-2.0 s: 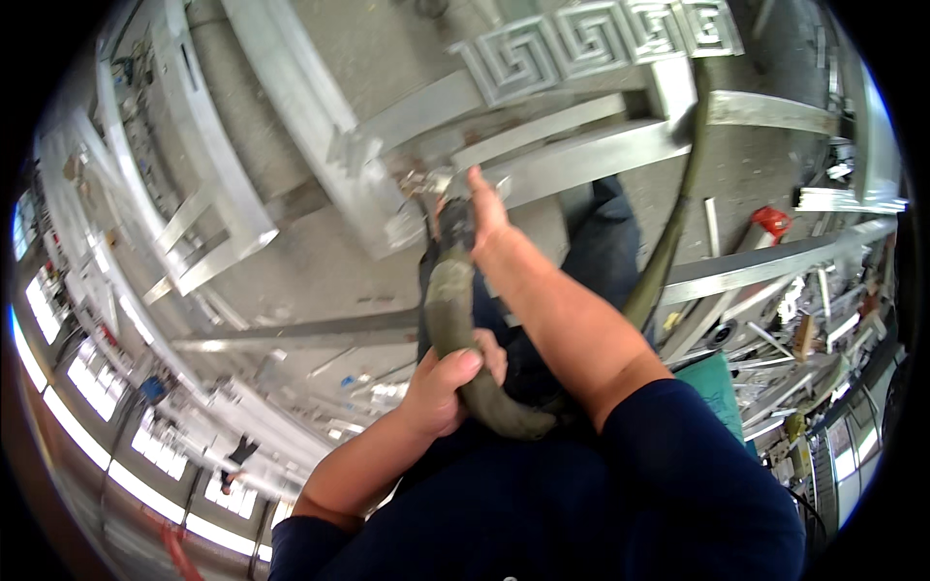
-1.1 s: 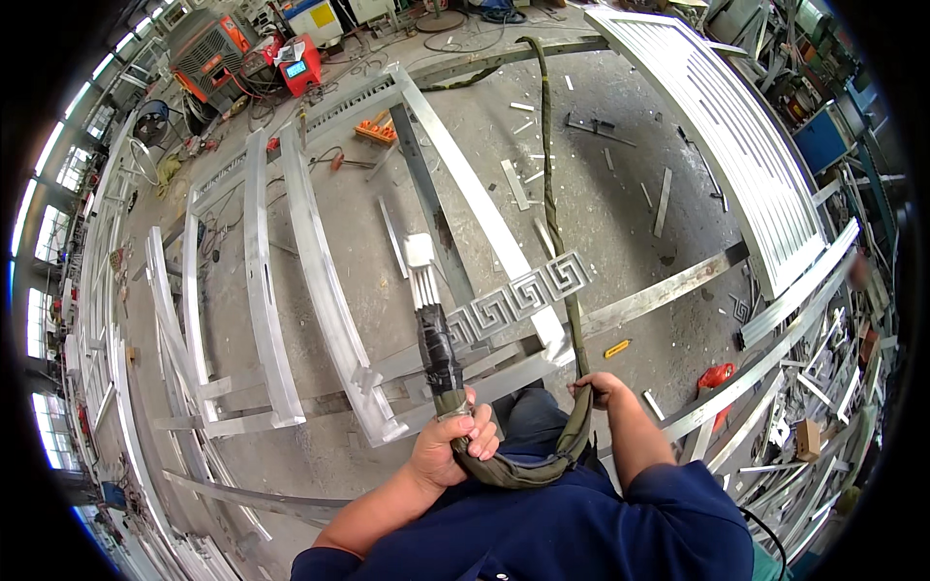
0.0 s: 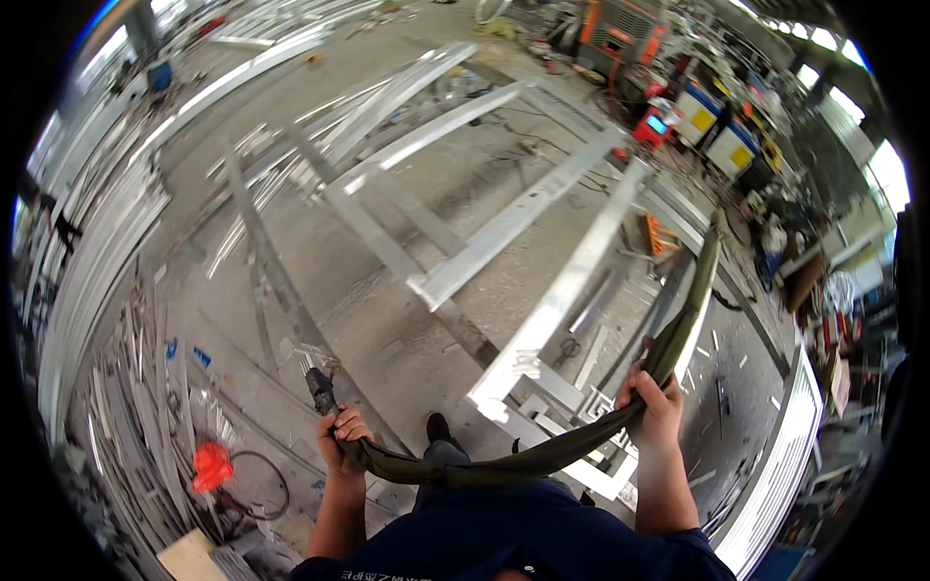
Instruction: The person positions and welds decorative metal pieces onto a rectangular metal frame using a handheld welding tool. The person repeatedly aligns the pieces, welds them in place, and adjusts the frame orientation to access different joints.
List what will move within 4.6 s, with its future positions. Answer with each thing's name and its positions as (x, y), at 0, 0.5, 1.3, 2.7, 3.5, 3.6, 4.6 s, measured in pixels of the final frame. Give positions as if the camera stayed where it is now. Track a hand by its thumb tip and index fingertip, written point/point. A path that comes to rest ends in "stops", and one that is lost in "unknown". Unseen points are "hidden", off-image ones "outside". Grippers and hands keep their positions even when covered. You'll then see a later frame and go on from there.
handheld welding gun: (317, 382) (259, 411) (219, 241) (373, 164) (355, 181) (355, 182) (362, 190)
olive green sleeved welding hose: (657, 370) (493, 368) (360, 270) (425, 176) (368, 202) (366, 202) (363, 241)
left hand: (329, 415)/(338, 409) (282, 438)/(284, 432) (233, 267)/(238, 261) (342, 169)/(339, 170) (322, 163)/(322, 169) (321, 163)/(322, 170) (339, 174)/(336, 176)
right hand: (640, 373)/(645, 339) (494, 355)/(497, 358) (420, 299)/(434, 298) (380, 162)/(378, 180) (366, 200)/(358, 198) stops

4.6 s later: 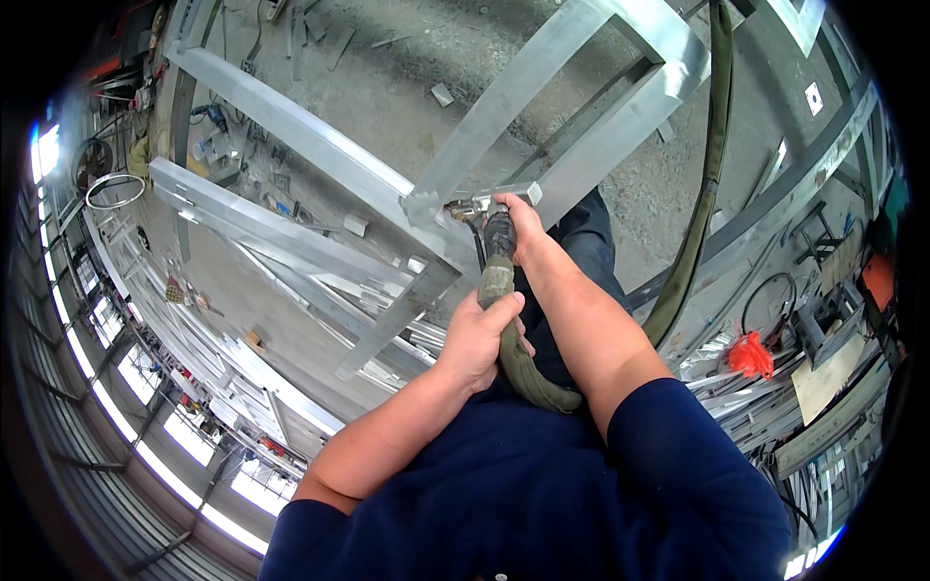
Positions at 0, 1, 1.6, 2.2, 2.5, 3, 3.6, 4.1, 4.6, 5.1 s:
handheld welding gun: (494, 215) (499, 215) (500, 218) (500, 222) (501, 224) (505, 229) (514, 223) (575, 153) (603, 109) (634, 96)
olive green sleeved welding hose: (703, 203) (701, 209) (702, 208) (704, 218) (705, 220) (705, 230) (704, 255) (741, 97) outside outside
left hand: (518, 294)/(513, 297) (527, 296)/(518, 300) (529, 301)/(521, 303) (532, 315)/(524, 307) (535, 322)/(525, 315) (538, 330)/(530, 319) (539, 335)/(531, 322) (567, 372)/(571, 323) (489, 373)/(495, 365) (667, 384)/(674, 382)
right hand: (495, 194)/(488, 208) (497, 197)/(485, 209) (496, 197)/(489, 214) (497, 202)/(484, 217) (497, 203)/(485, 218) (497, 206)/(485, 222) (505, 197)/(495, 215) (544, 126)/(552, 146) (632, 138)/(631, 133) (660, 118)/(658, 112)

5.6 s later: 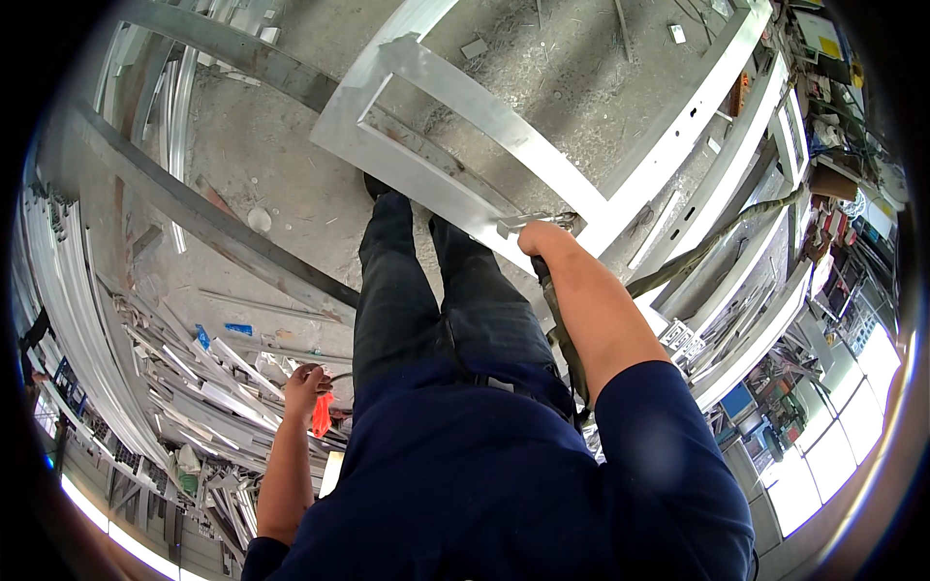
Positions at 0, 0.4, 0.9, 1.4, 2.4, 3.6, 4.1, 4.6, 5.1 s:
left hand: (317, 367)/(320, 368) (316, 363)/(319, 363) (313, 360)/(316, 360) (319, 358)/(322, 357) (328, 358)/(331, 355) (342, 364)/(345, 363) (338, 361)/(342, 359) stops

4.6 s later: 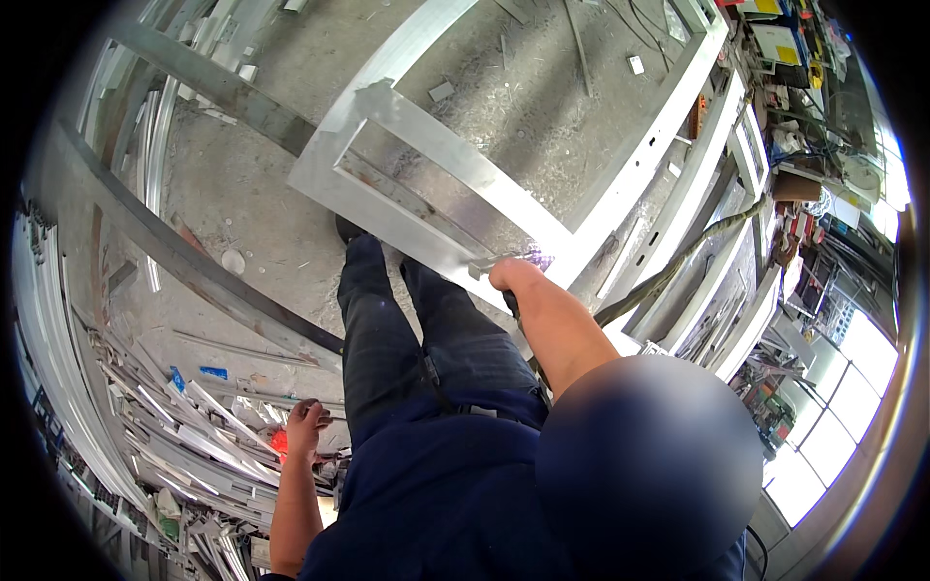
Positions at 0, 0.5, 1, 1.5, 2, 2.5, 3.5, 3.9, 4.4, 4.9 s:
handheld welding gun: (503, 264) (504, 270) (506, 273) (503, 280) (504, 256) (573, 313) (616, 447) (622, 464) (631, 549) hidden
olive green sleeved welding hose: (663, 276) (663, 277) (663, 276) (652, 280) (651, 284) (639, 288) (606, 311) (622, 306) (593, 340) (595, 366)
left hand: (315, 403)/(318, 401) (313, 399)/(316, 398) (315, 397)/(317, 395) (315, 390)/(316, 387) (292, 341)/(295, 338) (410, 335)/(407, 311) (485, 405)/(489, 395) (470, 454)/(459, 429) (538, 381)/(531, 363) (569, 376)/(549, 358)
right hand: (500, 278)/(500, 278) (500, 285)/(501, 283) (503, 289)/(504, 287) (490, 290)/(493, 288) (484, 257)/(490, 267) (576, 294)/(560, 305) (604, 455)/(598, 451) (613, 473)/(606, 466) (628, 555)/(629, 533) outside

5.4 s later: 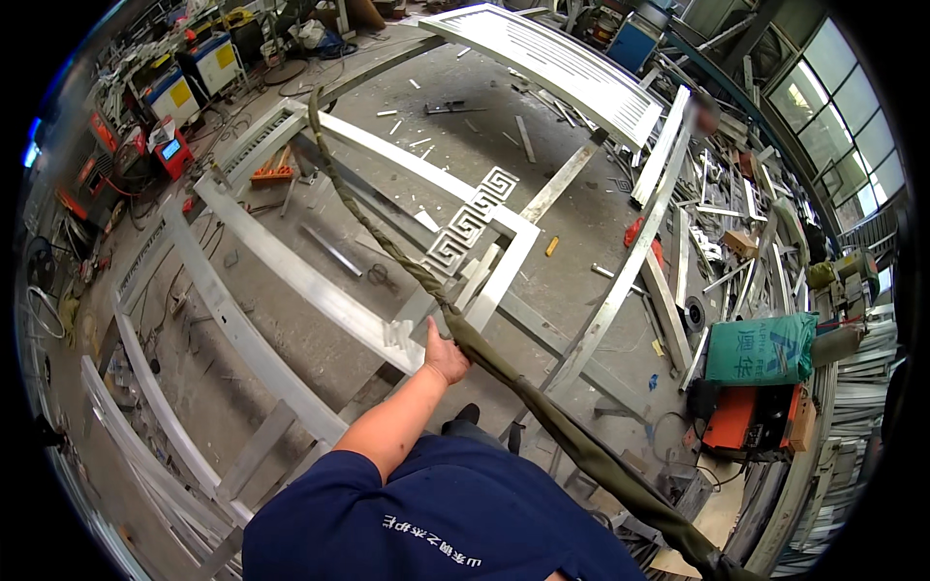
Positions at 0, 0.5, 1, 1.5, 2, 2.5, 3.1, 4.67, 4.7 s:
handheld welding gun: hidden hidden hidden (660, 182) (567, 235) (585, 253) (559, 296) (601, 301) (601, 301)
olive green sleeved welding hose: (462, 334) (567, 239) (607, 241) (561, 189) stops
left hand: (426, 315)/(464, 327) (599, 219)/(594, 214) (618, 258)/(600, 256) (401, 351)/(394, 359) (493, 371)/(496, 383) (548, 357)/(550, 371) (473, 399)/(472, 406) (570, 330)/(563, 329) (571, 330)/(562, 329)
right hand: (813, 423)/(807, 392) (734, 375)/(722, 360) (870, 244)/(854, 235) (671, 204)/(662, 182) (578, 251)/(578, 241) (598, 266)/(588, 254) (576, 311)/(566, 296) (613, 314)/(612, 301) (614, 315)/(612, 302)

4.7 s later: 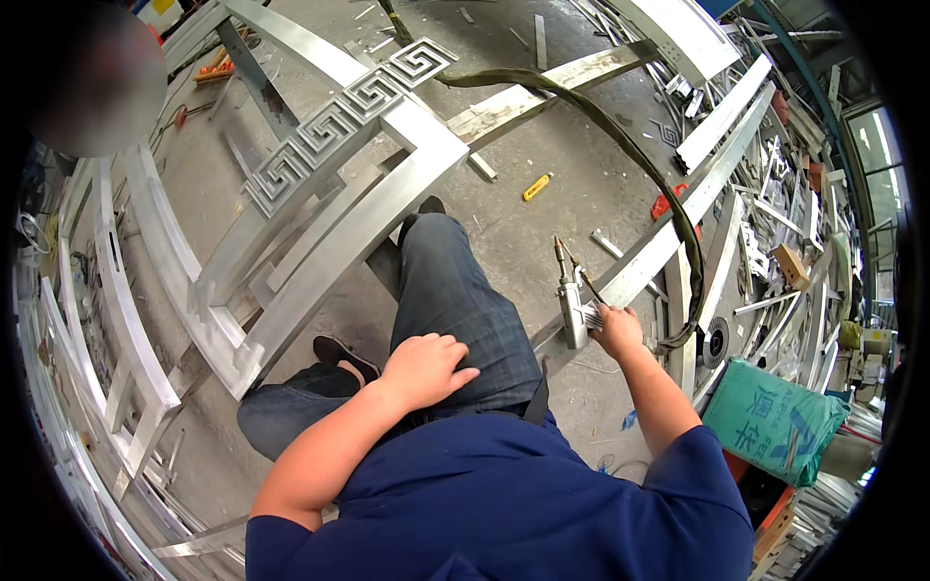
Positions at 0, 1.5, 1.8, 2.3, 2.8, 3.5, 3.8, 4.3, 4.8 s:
handheld welding gun: (578, 308) hidden hidden hidden hidden (548, 316) stops
Greek key patterned metal strip: (346, 116) (346, 116) (346, 116) (348, 123) (346, 125) (322, 95) outside (414, 191) (469, 200)
left hand: (468, 371)/(454, 361) (292, 341)/(285, 342) (246, 329)/(214, 342) (246, 328)/(217, 340) (244, 331)/(215, 343) (244, 331)/(215, 342) (244, 328)/(215, 339) (243, 328)/(216, 338) (308, 273)/(297, 255)
right hand: (594, 336)/(600, 312) (400, 228)/(403, 196) (356, 209)/(352, 176) (349, 175)/(328, 138) (352, 167)/(340, 157) (350, 115)/(308, 89) outside (493, 130)/(483, 129) (553, 165)/(546, 166)

